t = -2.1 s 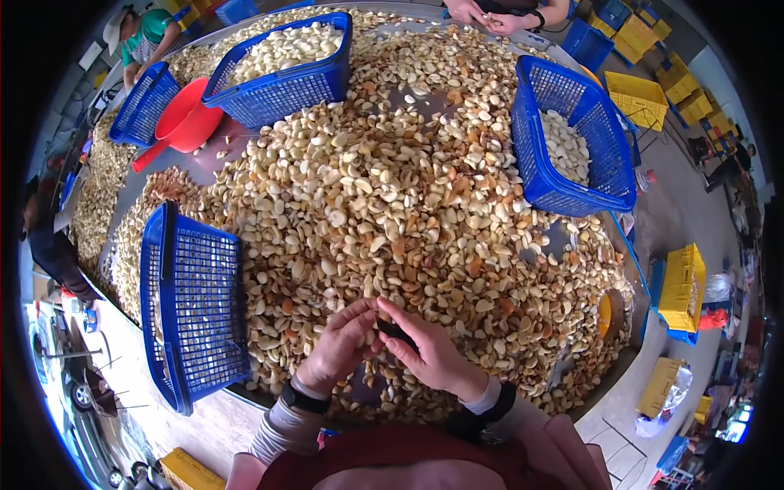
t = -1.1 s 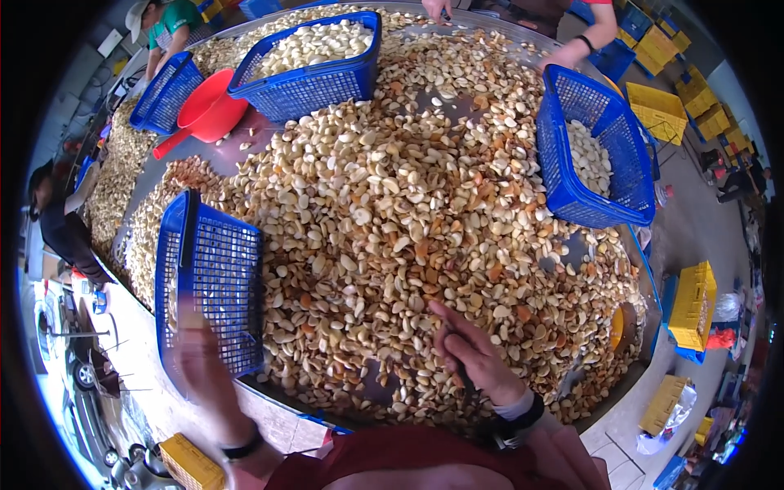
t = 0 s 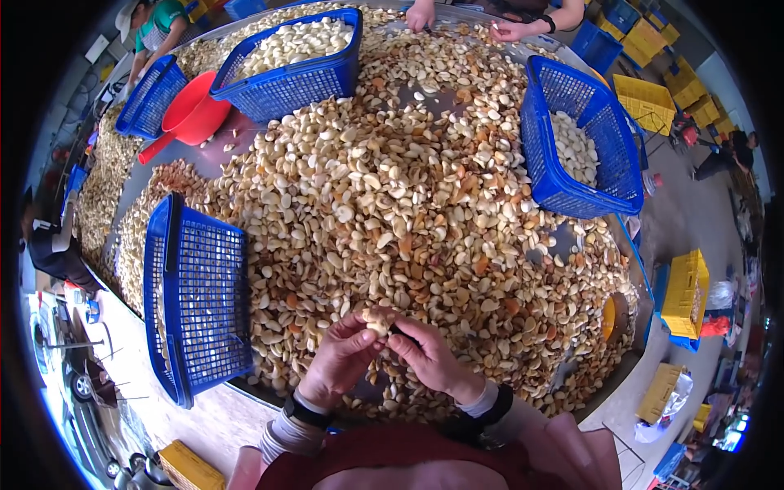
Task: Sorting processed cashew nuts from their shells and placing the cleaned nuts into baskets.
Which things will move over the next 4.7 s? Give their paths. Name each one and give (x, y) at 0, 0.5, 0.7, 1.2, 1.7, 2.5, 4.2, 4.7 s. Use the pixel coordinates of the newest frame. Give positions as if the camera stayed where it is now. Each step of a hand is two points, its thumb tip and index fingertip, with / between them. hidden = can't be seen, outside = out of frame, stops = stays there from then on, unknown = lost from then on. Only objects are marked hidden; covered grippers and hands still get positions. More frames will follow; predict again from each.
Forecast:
small black-handled knife: (403, 333) (437, 340) (441, 335) (449, 343) (446, 361) (446, 367) (477, 378) (500, 358)
left hand: (365, 332)/(371, 314) (366, 309)/(366, 293) (406, 314)/(405, 298) (418, 327)/(416, 313) (410, 330)/(410, 313) (412, 328)/(412, 318) (336, 340)/(331, 289) (432, 337)/(436, 327)
right hand: (386, 343)/(380, 303) (426, 336)/(419, 307) (429, 334)/(421, 306) (438, 341)/(439, 302) (441, 328)/(418, 318) (437, 340)/(421, 311) (422, 383)/(401, 353) (482, 362)/(476, 337)

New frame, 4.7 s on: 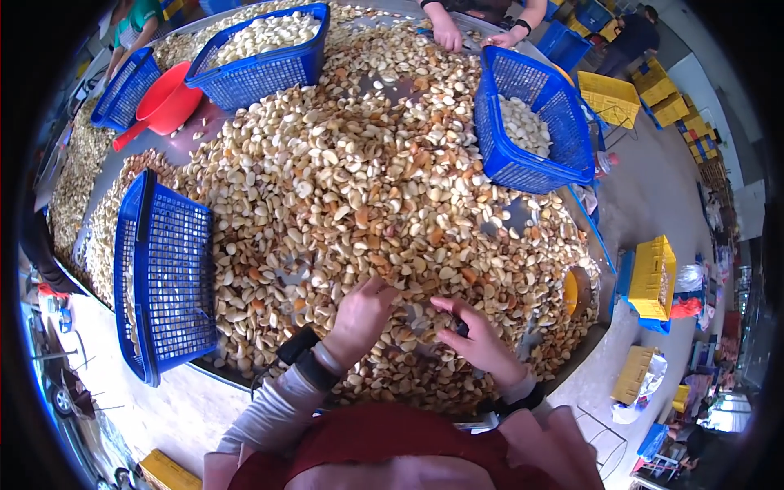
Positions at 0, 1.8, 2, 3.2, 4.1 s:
small black-handled knife: (461, 326) (426, 348) (438, 347) (424, 336) (375, 324)
left hand: (392, 309)/(394, 299) (373, 311)/(385, 307) (375, 321)/(382, 320) (375, 327)/(376, 329) (211, 303)/(210, 284)
right hand: (443, 331)/(435, 305) (414, 329)/(402, 303) (419, 332)/(417, 300) (407, 345)/(410, 324) (374, 331)/(362, 303)

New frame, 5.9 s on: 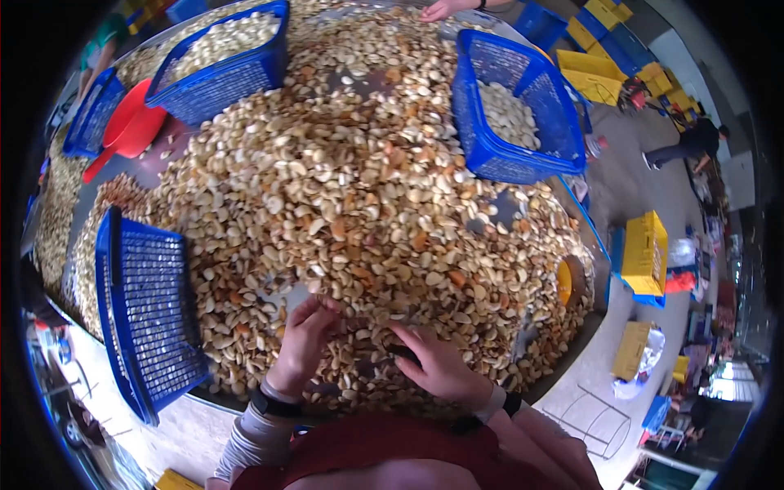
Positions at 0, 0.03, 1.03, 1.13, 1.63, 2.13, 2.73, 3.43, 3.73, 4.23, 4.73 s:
small black-handled knife: (403, 352) (415, 361) (442, 325) (435, 327) (428, 349) (456, 339) (483, 328) (456, 343) (471, 367) (467, 338) (455, 340)
cashew nut: hidden hidden (425, 316) (427, 313) (422, 328) (422, 361) hidden hidden hidden hidden hidden
cashew nut: hidden hidden hidden hidden hidden hidden hidden hidden hidden (450, 305) (439, 321)
left hand: (339, 319)/(341, 300) (341, 313)/(343, 294) (424, 299)/(436, 297) (415, 301)/(429, 299) (412, 320)/(422, 316) (413, 357)/(423, 357) (448, 333)/(449, 329) (438, 340)/(443, 327) (442, 322)/(445, 311) (444, 295)/(452, 297) (432, 313)/(439, 313)
right hand: (400, 357)/(390, 324) (406, 362)/(402, 325) (438, 336)/(454, 285) (431, 342)/(444, 288) (427, 361)/(436, 317) (427, 374)/(429, 334) (477, 336)/(491, 301) (449, 354)/(465, 310) (471, 345)/(458, 321) (459, 339)/(458, 306) (445, 346)/(454, 300)

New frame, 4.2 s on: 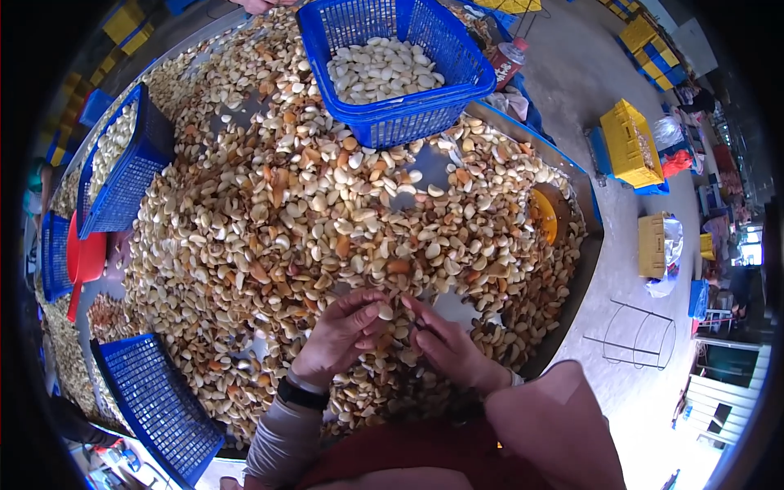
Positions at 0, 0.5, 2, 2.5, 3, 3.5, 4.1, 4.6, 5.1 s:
blue plastic basket: (159, 407) (159, 407) (150, 418) (116, 400) (143, 390) (133, 404) (155, 389) stops
small black-handled knife: (428, 332) (403, 346) (159, 333) (146, 328) (197, 318) (150, 323) (263, 373) (373, 397) (379, 370)
cashew nut: (385, 311) (381, 331) hidden hidden hidden hidden hidden hidden hidden
left hand: (372, 304)/(385, 300) (370, 326)/(379, 322) (201, 473)/(189, 469) (161, 470)/(136, 466) (191, 462)/(159, 455) (173, 471)/(147, 451) (180, 420)/(161, 409) (225, 404)/(211, 398) (245, 366)/(232, 358)
right hand: (417, 338)/(407, 300) (397, 355)/(384, 306) (113, 354)/(127, 317) (121, 327)/(124, 322) (164, 310)/(167, 303) (113, 314)/(120, 312) (295, 401)/(268, 375) (348, 398)/(329, 369) (359, 385)/(346, 353)

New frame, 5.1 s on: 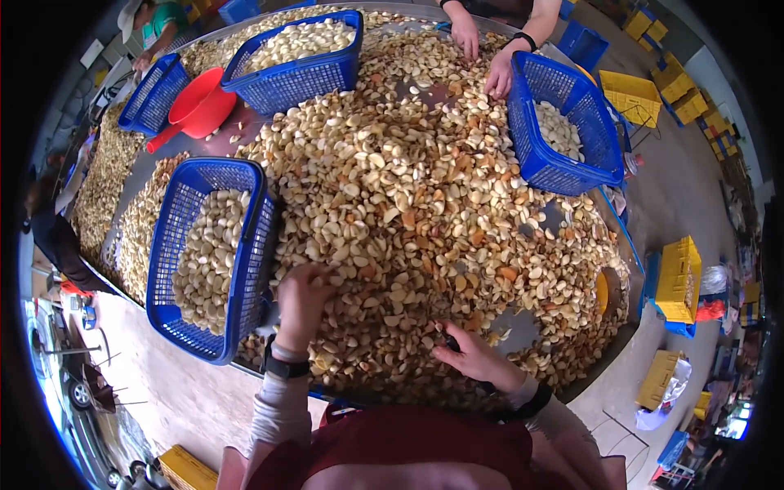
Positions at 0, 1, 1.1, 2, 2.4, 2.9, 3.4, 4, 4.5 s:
small black-handled knife: (454, 345) (438, 325) (422, 325) (462, 349) (457, 337) (446, 324) (460, 328) (406, 314) (407, 323)
left hand: (329, 289)/(322, 276) (389, 311)/(401, 304) (393, 317)/(401, 305) (434, 315)/(426, 308) (414, 294)/(418, 290) (363, 276)/(359, 267) (202, 259)/(190, 248) (334, 293)/(332, 280) (328, 316)/(325, 302)
right hand: (433, 351)/(431, 321) (442, 333)/(437, 296) (426, 338)/(419, 301) (453, 321)/(431, 308) (460, 309)/(423, 307) (432, 299)/(409, 291) (443, 301)/(428, 290) (403, 321)/(391, 299) (404, 328)/(393, 309)

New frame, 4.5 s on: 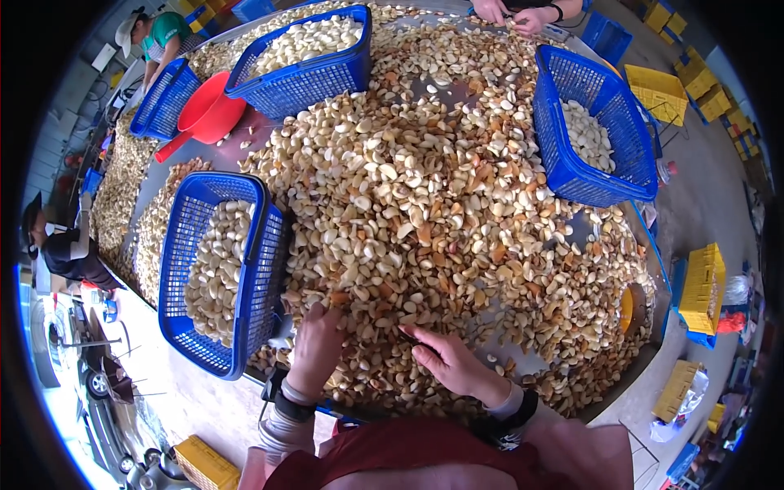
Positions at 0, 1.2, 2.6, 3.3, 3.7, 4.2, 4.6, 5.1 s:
small black-handled knife: (420, 344) hidden (425, 350) (421, 348) (424, 350) (469, 358) (463, 346) (456, 331)
left hand: (341, 330)/(338, 317) (367, 335)/(364, 327) (347, 331)/(347, 325) (397, 343)/(405, 332) (399, 341)/(403, 354) (274, 320)/(274, 309) (403, 314)/(410, 306) (406, 322)/(409, 313)
right hand: (416, 350)/(407, 328) (420, 357)/(409, 326) (419, 356)/(409, 331) (417, 358)/(408, 321) (418, 361)/(409, 321) (453, 350)/(443, 319) (449, 336)/(441, 310) (447, 335)/(444, 308)

